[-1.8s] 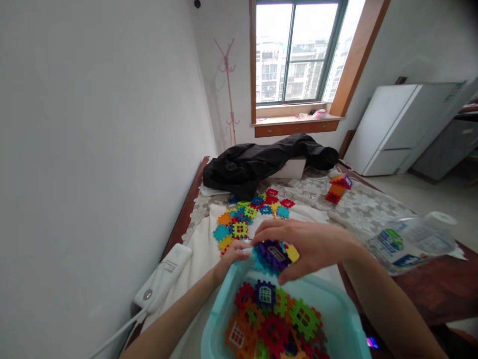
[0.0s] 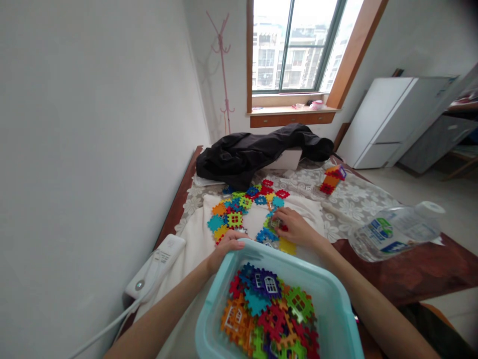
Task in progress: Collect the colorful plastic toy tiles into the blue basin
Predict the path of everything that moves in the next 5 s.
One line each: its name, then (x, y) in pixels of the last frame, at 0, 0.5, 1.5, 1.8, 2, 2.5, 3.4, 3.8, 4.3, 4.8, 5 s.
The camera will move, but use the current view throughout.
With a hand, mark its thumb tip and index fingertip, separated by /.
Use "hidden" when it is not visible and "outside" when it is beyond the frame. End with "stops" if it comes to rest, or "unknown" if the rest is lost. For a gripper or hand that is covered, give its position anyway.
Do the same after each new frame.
light blue plastic basin: (276, 307) (276, 307) (275, 307) (278, 306) (274, 306) (271, 316) (251, 327) (251, 326) (252, 326) (243, 335) (242, 335)
bunch of purple and blue tiles: (264, 285) (265, 284) (265, 284) (266, 286) (265, 285) (264, 297) (259, 322) (258, 320) (259, 321) (257, 333) (256, 333)
gray window tile: (276, 223) (283, 217) (284, 212) (290, 244) (289, 251) (286, 265) (286, 265) hidden hidden hidden hidden
bunch of blue and gray tiles: hidden hidden (266, 238) (266, 238) (266, 238) (267, 236) (270, 233) (268, 255) (283, 252) (282, 272) (283, 279)
left hand: (244, 245)/(249, 246) (243, 245)/(249, 246) (244, 244)/(249, 246) (244, 246)/(249, 249) (243, 244)/(248, 245) (244, 255)/(249, 257) (244, 270)/(250, 273) (244, 270)/(249, 275) (244, 269)/(250, 274) (242, 283)/(245, 284) (242, 285)/(246, 285)
right hand: (278, 227)/(273, 224) (280, 220)/(279, 216) (281, 217)/(278, 211) (289, 221)/(276, 214) (276, 219)/(270, 218) (267, 242)/(261, 230) (277, 237)/(279, 235) (266, 269)/(267, 257) (280, 268)/(272, 253) (276, 289)/(268, 266) (275, 295)/(267, 275)

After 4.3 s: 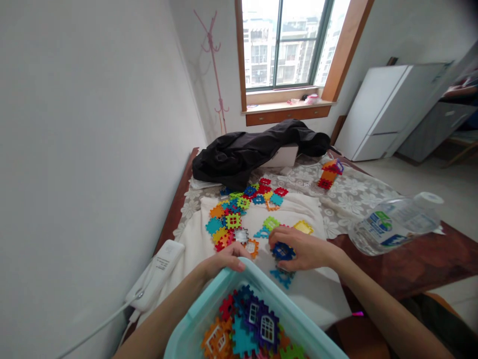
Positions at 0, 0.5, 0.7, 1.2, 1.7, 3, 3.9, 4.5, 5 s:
light blue plastic basin: (252, 329) (244, 339) (242, 339) (235, 339) (235, 342) (235, 343) (258, 318) (271, 316) (267, 315)
bunch of purple and blue tiles: (260, 323) (257, 336) (257, 336) (253, 340) (253, 341) (251, 344) (258, 309) (258, 302) (258, 296)
bunch of blue and gray tiles: (282, 251) (282, 271) (283, 278) (257, 253) (259, 254) (261, 258) (255, 232) (256, 327) (277, 328)
left hand: (243, 271)/(249, 275) (240, 286)/(245, 286) (241, 288)/(246, 287) (237, 293)/(241, 292) (239, 292)/(243, 292) (240, 292)/(245, 290) (243, 260)/(249, 264) (247, 251)/(248, 255) (247, 256)/(247, 261)
right hand: (280, 267)/(271, 253) (278, 288)/(268, 266) (276, 294)/(267, 275) (252, 258)/(252, 253) (255, 264)/(249, 250) (256, 255)/(261, 260) (247, 229)/(240, 225) outside/(219, 323) (243, 234)/(239, 226)

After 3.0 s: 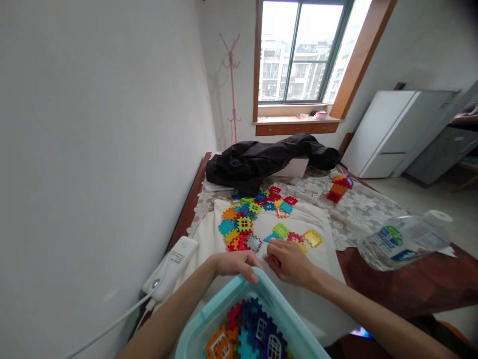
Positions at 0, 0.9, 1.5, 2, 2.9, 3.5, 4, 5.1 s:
light blue plastic basin: (251, 335) (273, 315) (285, 315) (281, 313) (282, 311) (281, 312) (281, 312) (277, 310)
bunch of purple and blue tiles: (267, 337) (272, 306) (272, 300) (272, 294) stops
bunch of blue and gray tiles: (273, 260) (268, 235) (281, 311) (292, 325) stops
bunch of green, blue and red tiles: hidden (253, 232) (253, 232) (254, 230) (265, 227) (262, 226) (263, 226) (279, 241)
left hand: (256, 287)/(259, 288) (258, 258)/(263, 264) (262, 251)/(261, 256) (263, 255)/(260, 262) (261, 255)/(258, 260) stops
right hand: (267, 258)/(272, 263) (260, 231)/(253, 227) (290, 338)/(245, 307) (254, 237)/(250, 229) (260, 233)/(261, 227) (259, 232)/(256, 221) (260, 232)/(258, 222) (295, 251)/(274, 232)

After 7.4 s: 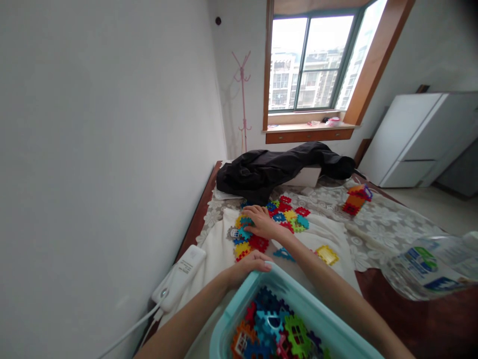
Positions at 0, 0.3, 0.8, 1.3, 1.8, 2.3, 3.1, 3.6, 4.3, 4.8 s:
bunch of teal and orange tiles: (246, 227) (246, 229) (246, 214) (234, 239) (245, 218) (279, 335) (278, 336) hidden hidden hidden
orange and yellow tiles: hidden hidden hidden hidden hidden (246, 251) (255, 228) (277, 324) (281, 319) (281, 320)
bunch of red tiles: hidden hidden hidden hidden (260, 244) (260, 244) (260, 244) (260, 244) (264, 249) (270, 247)
left hand: (270, 270)/(275, 278) (268, 270)/(273, 276) (269, 270)/(273, 277) (270, 270)/(279, 275) (270, 272)/(272, 276) (269, 270)/(269, 268) (270, 272)/(270, 279) (269, 271)/(271, 275) (272, 273)/(274, 280) (270, 271)/(280, 278)
right hand: (245, 229)/(241, 220) (245, 233)/(241, 222) (245, 211)/(243, 206) (234, 239)/(223, 231) (243, 220)/(237, 206) (249, 242)/(241, 241) (255, 223)/(255, 217) (246, 238)/(242, 233) (252, 241)/(248, 234) (251, 225)/(247, 222)

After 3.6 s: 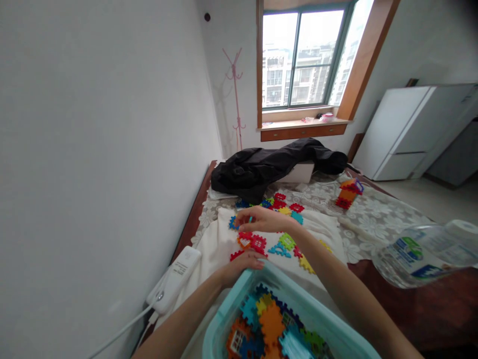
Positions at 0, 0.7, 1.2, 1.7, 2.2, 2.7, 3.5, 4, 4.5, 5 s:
light blue plastic basin: (281, 331) (282, 332) (282, 327) (284, 331) (285, 317) (287, 304) (287, 303) (288, 305) (288, 304) (289, 308)
orange and yellow tiles: (271, 320) (274, 315) (274, 316) (274, 313) (274, 301) (273, 289) stops
bunch of red tiles: (254, 243) (258, 247) (263, 245) (272, 245) (281, 244) stops
bunch of yellow tiles: (319, 250) (319, 250) (319, 250) (319, 250) (314, 246) (311, 242) (308, 237) (307, 237) (310, 237) (297, 244)
right hand: (239, 237)/(235, 233) (247, 240)/(243, 233) (246, 224)/(242, 221) (264, 264)/(250, 254) (281, 252)/(274, 237) (308, 254)/(302, 242) (315, 250)/(306, 239) (315, 248)/(304, 238) (316, 247)/(306, 240) (302, 255)/(293, 247)

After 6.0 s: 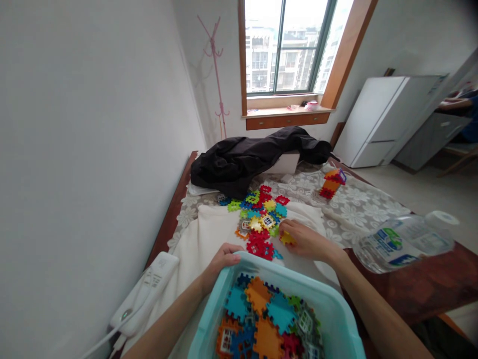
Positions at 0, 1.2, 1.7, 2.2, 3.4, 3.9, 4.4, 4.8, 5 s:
light blue plastic basin: (272, 319) outside (277, 358) stops
bunch of yellow tiles: (287, 238) (263, 250) (264, 250) (282, 228) (275, 333) stops
bunch of multicolored window tiles: (267, 221) hidden hidden hidden (276, 220) (281, 220) (279, 220) (278, 224) (278, 225)
right hand: (289, 245)/(281, 239) (260, 262)/(254, 252) (261, 262)/(257, 254) (271, 234)/(279, 226) (271, 226)/(268, 213) (278, 221)/(273, 210) (275, 222)/(274, 216) (272, 225)/(272, 220) (269, 228)/(274, 224)

